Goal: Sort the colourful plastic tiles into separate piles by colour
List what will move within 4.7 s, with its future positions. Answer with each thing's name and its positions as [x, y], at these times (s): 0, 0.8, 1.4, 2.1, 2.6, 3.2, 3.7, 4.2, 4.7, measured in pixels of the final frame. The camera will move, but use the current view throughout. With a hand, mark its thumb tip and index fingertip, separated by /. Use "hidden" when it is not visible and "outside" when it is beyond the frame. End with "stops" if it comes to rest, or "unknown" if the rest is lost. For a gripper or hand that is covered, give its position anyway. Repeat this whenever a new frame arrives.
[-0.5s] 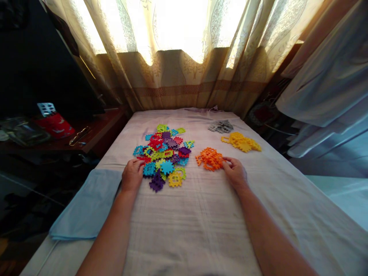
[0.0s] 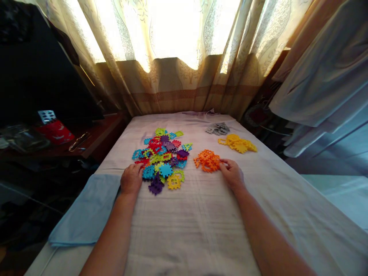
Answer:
orange frame tile: [140, 166] [142, 166] [140, 161] [161, 165] [187, 176] hidden hidden hidden hidden
pile of orange tiles: [208, 160] [208, 160] [208, 160] [208, 160] [208, 160] [206, 160] [201, 149] [202, 147] [196, 137]
left hand: [142, 169]/[142, 166] [143, 168]/[144, 166] [140, 166]/[140, 165] [157, 167]/[158, 166] [183, 179]/[184, 178] [175, 174]/[175, 173] [155, 170]/[156, 168] [152, 167]/[153, 166] [153, 167]/[153, 167]
right hand: [220, 164]/[219, 161] [219, 164]/[218, 161] [221, 163]/[219, 160] [208, 166]/[204, 162] [191, 173]/[188, 165] [206, 162]/[214, 152] [197, 154]/[200, 148] [196, 155]/[202, 144] [192, 144]/[196, 135]

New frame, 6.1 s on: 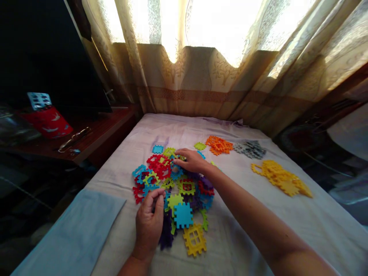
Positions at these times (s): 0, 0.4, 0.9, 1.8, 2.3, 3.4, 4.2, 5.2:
left hand: [162, 195]/[162, 192] [162, 195]/[162, 191] [162, 195]/[164, 189] [178, 241]/[170, 210] [163, 237]/[166, 221] [162, 234]/[160, 218] [162, 230]/[165, 212] [163, 230]/[165, 212]
right hand: [173, 158]/[172, 153] [185, 151]/[187, 147] [203, 164]/[204, 160] [197, 233]/[201, 205] [209, 221]/[206, 205] [209, 223]/[204, 212] [210, 223]/[204, 213] [209, 223]/[202, 215]

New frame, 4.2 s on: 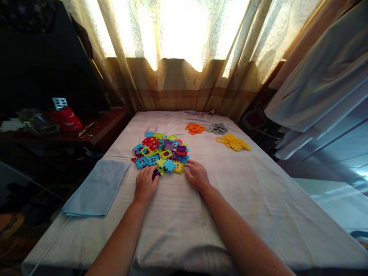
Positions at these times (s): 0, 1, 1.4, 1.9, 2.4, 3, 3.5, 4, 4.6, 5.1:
solid blue square tile: [170, 165] [170, 165] [170, 165] [170, 165] [170, 165] [170, 165] [170, 165] [170, 165] [198, 155] [202, 158]
right hand: [186, 170]/[182, 166] [185, 170]/[181, 167] [186, 169]/[182, 165] [185, 170]/[182, 166] [185, 170]/[182, 167] [185, 169]/[181, 166] [183, 170]/[180, 169] [171, 172]/[171, 163] [200, 159]/[203, 153] [203, 162]/[206, 156]

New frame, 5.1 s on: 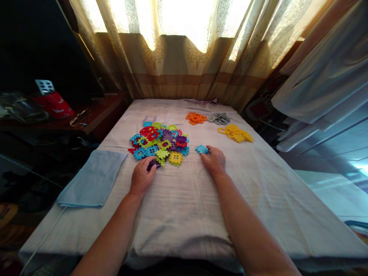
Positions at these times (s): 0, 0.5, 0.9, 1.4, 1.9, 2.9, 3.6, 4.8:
blue window tile: [139, 153] [140, 154] [139, 153] [169, 153] [184, 155] [206, 149] stops
blue window tile: [151, 150] [151, 150] [151, 150] [151, 150] [151, 150] [152, 150] [151, 150] [180, 157]
left hand: [154, 165]/[155, 158] [141, 160]/[135, 150] [139, 157]/[133, 149] [167, 160]/[164, 147] [182, 164]/[179, 151] [147, 156]/[148, 153] [148, 157]/[149, 156] [176, 164]/[177, 164]
right hand: [203, 153]/[206, 147] [204, 153]/[205, 147] [205, 153]/[205, 147] [205, 149]/[202, 149] [189, 155]/[187, 154] [215, 148]/[214, 148] [213, 149]/[212, 150] [183, 157]/[181, 153]

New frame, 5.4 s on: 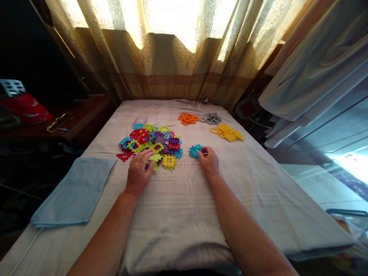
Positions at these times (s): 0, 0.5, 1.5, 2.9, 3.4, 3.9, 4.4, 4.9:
blue frame tile: [125, 143] [126, 143] [128, 139] [197, 150] hidden hidden hidden hidden
blue square tile: [178, 153] [178, 153] [178, 153] [178, 153] [178, 153] [175, 157] [178, 159] [195, 152]
left hand: [153, 160]/[155, 154] [130, 151]/[129, 144] [124, 138]/[123, 139] [168, 163]/[164, 152] [158, 167]/[158, 157] [152, 167]/[156, 160] [152, 167]/[155, 161] [157, 168]/[161, 161]
right hand: [198, 151]/[200, 149] [201, 150]/[200, 149] [201, 150]/[199, 149] [206, 148]/[206, 146] [195, 152]/[191, 150] [177, 162]/[176, 160] [179, 164]/[178, 164] [204, 149]/[204, 148]

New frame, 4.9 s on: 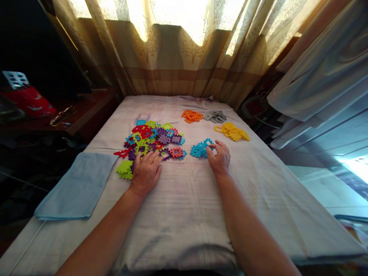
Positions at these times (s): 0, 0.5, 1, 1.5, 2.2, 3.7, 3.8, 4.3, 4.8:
blue arched frame tile: [181, 155] [181, 155] [181, 154] [182, 151] [201, 143] hidden hidden hidden hidden
red square tile: [177, 153] [178, 152] [172, 156] [167, 153] stops
solid light blue tile: hidden [182, 140] [182, 140] [182, 140] [182, 140] [180, 140] [180, 140] [181, 142] [197, 138]
left hand: [159, 165]/[163, 158] [176, 164]/[177, 155] [169, 164]/[168, 157] [163, 163]/[163, 157] [164, 163]/[165, 158] [165, 162]/[166, 153] stops
right hand: [208, 147]/[208, 147] [210, 147]/[210, 146] [178, 159]/[185, 150] [182, 154]/[187, 150] [200, 142]/[205, 142] [179, 144]/[183, 140] [181, 144]/[183, 139] [179, 146]/[183, 141] [198, 141]/[200, 137]

